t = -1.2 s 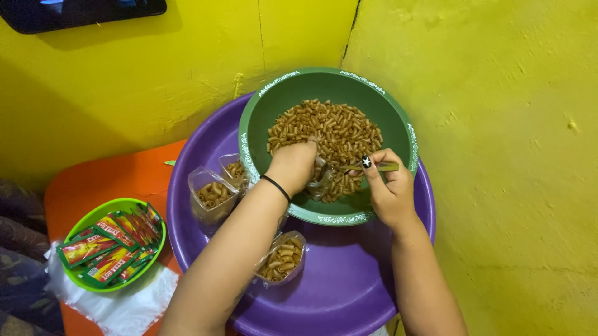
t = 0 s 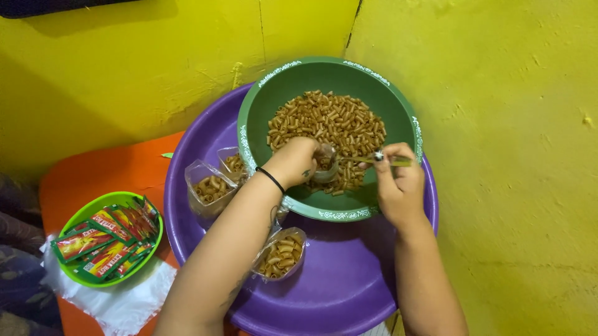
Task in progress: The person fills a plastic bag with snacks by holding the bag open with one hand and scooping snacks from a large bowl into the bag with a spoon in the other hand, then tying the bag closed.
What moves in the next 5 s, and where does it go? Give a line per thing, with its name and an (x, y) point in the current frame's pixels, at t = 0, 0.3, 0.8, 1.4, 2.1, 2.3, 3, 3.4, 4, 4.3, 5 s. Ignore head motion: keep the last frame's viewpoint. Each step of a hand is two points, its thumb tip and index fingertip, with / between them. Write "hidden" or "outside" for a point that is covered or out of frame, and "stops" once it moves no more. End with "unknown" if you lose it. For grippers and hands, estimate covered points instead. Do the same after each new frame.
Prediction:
small clear plastic snack bag: (324, 164) (325, 164) (325, 162) (319, 147) (323, 147) (325, 156) (323, 159) (325, 159) (322, 168) stops
metal spoon: (361, 160) (359, 161) (371, 154) (364, 172) (362, 171) (377, 162) (353, 152) (359, 155) (353, 158) (350, 164) (355, 162)
left hand: (314, 160)/(320, 159) (316, 163)/(320, 159) (312, 160)/(319, 156) (310, 144)/(317, 136) (311, 143)/(320, 133) (313, 151)/(322, 141) (312, 156)/(314, 149) (313, 152)/(326, 144) (314, 155)/(315, 145) (314, 154)/(311, 147) (318, 160)/(314, 146)
right hand: (380, 154)/(375, 162) (370, 156)/(369, 161) (392, 149)/(390, 150) (386, 154)/(381, 155) (390, 148)/(392, 144) (416, 141)/(414, 141) (370, 157)/(370, 158) (377, 158)/(373, 163) (370, 159)/(365, 162) stops

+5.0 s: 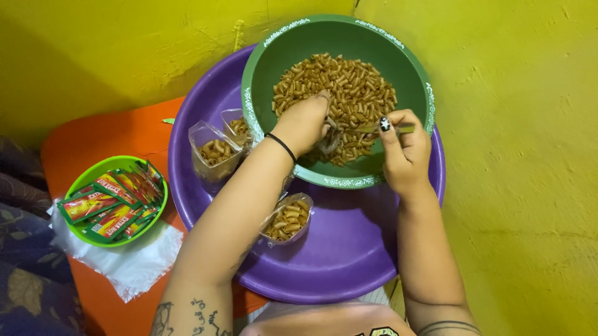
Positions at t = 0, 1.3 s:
left hand: (325, 129)/(320, 113) (323, 119)/(337, 116)

